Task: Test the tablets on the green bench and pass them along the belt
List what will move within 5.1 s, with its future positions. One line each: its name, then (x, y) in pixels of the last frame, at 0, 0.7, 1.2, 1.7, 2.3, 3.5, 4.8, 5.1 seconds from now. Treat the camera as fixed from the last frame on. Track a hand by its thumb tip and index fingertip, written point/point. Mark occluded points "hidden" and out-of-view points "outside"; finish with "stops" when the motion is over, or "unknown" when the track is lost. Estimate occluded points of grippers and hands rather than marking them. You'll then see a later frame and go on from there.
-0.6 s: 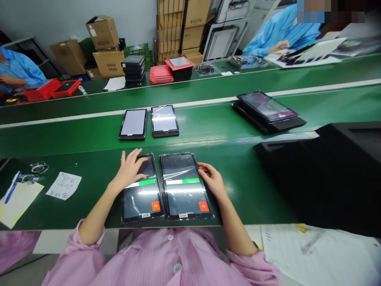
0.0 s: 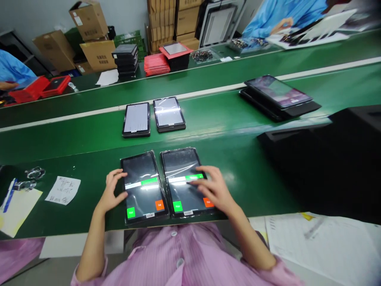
black tablet in protective film: (188, 181) (188, 182) (188, 183) (191, 184) (136, 196) (157, 114) stops
black tablet in protective film: (136, 119) (136, 119) (136, 119) (136, 119) (136, 119) (173, 111) (152, 176) (151, 177)
black tablet in protective film: (169, 114) (169, 114) (169, 114) (169, 114) (169, 114) (204, 105) (210, 177) (205, 180)
left hand: (124, 189)/(124, 175) (160, 169)/(157, 157) (166, 175)/(161, 158) (171, 170)/(162, 162) (142, 215)/(127, 189) (154, 126)/(163, 123) (138, 214)/(137, 207) (142, 210)/(135, 204)
right hand: (197, 185)/(191, 182) (197, 156)/(195, 152) (198, 157)/(195, 153) (221, 190)/(216, 172) (162, 193)/(167, 170) (221, 115)/(213, 118) (225, 222)/(235, 244) (203, 205)/(197, 194)

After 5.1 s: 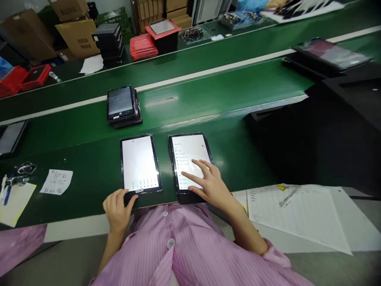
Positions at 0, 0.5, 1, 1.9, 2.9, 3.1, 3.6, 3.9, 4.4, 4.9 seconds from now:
black tablet in protective film: (141, 164) (141, 165) (141, 165) (141, 165) (141, 165) (141, 165) (133, 177) (136, 173) (131, 177) (130, 174)
black tablet in protective film: (192, 162) (192, 162) (192, 162) (192, 162) (192, 162) (192, 162) (192, 162) (192, 162) (172, 164) (170, 163)
left hand: (135, 194)/(127, 190) (141, 189)/(134, 169) (142, 191)/(128, 178) (132, 186)/(120, 168) (152, 173)/(144, 155) (163, 157)/(170, 164) (135, 146)/(139, 145) (134, 142)/(136, 144) (133, 151)/(134, 143) (132, 148)/(133, 143)
right hand: (189, 185)/(185, 176) (208, 174)/(202, 170) (188, 178)/(184, 171) (192, 173)/(190, 163) unknown

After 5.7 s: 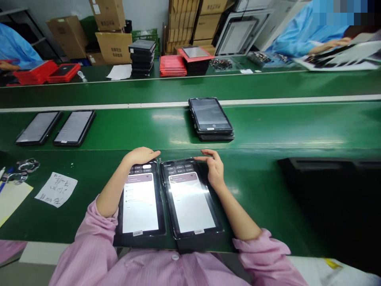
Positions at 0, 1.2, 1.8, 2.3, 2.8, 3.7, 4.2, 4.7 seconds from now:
black tablet in protective film: (141, 199) (142, 200) (138, 199) (139, 200) (140, 208) (140, 208) (140, 208) (139, 201)
left hand: (162, 151)/(152, 163) (156, 167)/(162, 159) (149, 165)/(155, 153) (145, 184)/(157, 156) (158, 182)/(160, 168) (178, 249)/(187, 254) (158, 220)/(146, 193) (152, 177)/(158, 167)
right hand: (208, 157)/(195, 159) (200, 160)/(197, 156) (195, 173)/(192, 155) (189, 184)/(188, 157) (193, 206)/(192, 184) (174, 248)/(165, 233) (201, 211)/(201, 197) (205, 183)/(206, 178)

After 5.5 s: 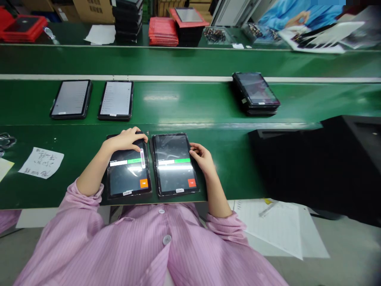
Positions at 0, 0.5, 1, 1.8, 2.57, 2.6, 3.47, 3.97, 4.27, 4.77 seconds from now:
black tablet in protective film: (129, 165) (128, 166) (128, 166) (129, 166) (129, 169) (129, 168) (128, 171) (110, 172) hidden hidden
black tablet in protective film: (174, 164) (175, 164) (175, 164) (175, 165) (175, 166) (175, 166) (157, 167) (144, 167) (129, 166) (180, 161)
left hand: (142, 149)/(145, 143) (141, 151)/(145, 144) (129, 151)/(140, 133) (148, 143)/(147, 142) (146, 140)/(146, 140) (146, 139)/(146, 140) (147, 136)/(146, 136) (97, 108)/(113, 117) (85, 145)/(97, 137) (152, 156)/(147, 144)
right hand: (189, 151)/(189, 145) (190, 151)/(189, 144) (191, 151)/(189, 143) (188, 143)/(187, 138) stops

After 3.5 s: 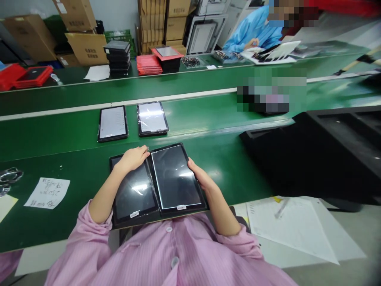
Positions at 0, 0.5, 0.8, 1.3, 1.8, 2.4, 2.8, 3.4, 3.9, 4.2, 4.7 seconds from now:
black tablet in protective film: (135, 188) (117, 192) hidden hidden hidden hidden hidden hidden hidden hidden hidden
black tablet in protective film: (162, 180) (149, 182) (135, 183) (185, 171) (225, 135) (258, 96) stops
black tablet in protective film: (113, 123) (113, 123) (113, 123) (113, 123) (113, 123) (140, 114) (141, 110) (144, 126) (148, 168) (149, 165) (152, 166)
black tablet in protective film: (152, 118) (152, 118) (152, 118) (152, 118) (152, 118) (179, 102) (181, 102) (184, 129) (187, 165) stops
left hand: (148, 152)/(147, 152) (100, 133)/(114, 138) (90, 168)/(101, 159) (155, 170)/(149, 160) (187, 137)/(185, 131) (140, 132)/(143, 130) (140, 129)/(142, 128) (145, 154)/(143, 149) (152, 208)/(156, 209) (157, 196)/(161, 190) (158, 193)/(169, 178)

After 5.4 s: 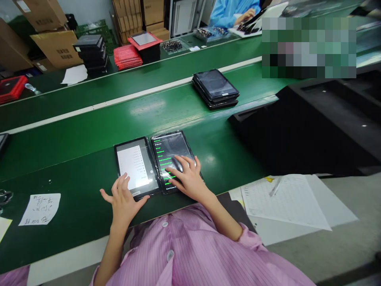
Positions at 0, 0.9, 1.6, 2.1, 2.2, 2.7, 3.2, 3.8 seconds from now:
black tablet in protective film: (136, 168) (136, 168) (137, 170) (137, 175) (136, 180) stops
black tablet in protective film: (174, 160) (174, 160) (177, 161) (178, 166) stops
left hand: (148, 194)/(131, 178) (139, 189)/(122, 172) (130, 173)/(121, 162) (138, 140)/(140, 144) (139, 143)/(138, 149) (142, 152)/(138, 151) (142, 150)/(141, 149) (140, 141)/(136, 151)
right hand: (171, 178)/(167, 170) (185, 168)/(185, 154) (180, 155)/(183, 142) (170, 130)/(168, 136) (170, 135)/(168, 139) (170, 143)/(168, 139) (173, 140)/(172, 138) (175, 135)/(178, 139)

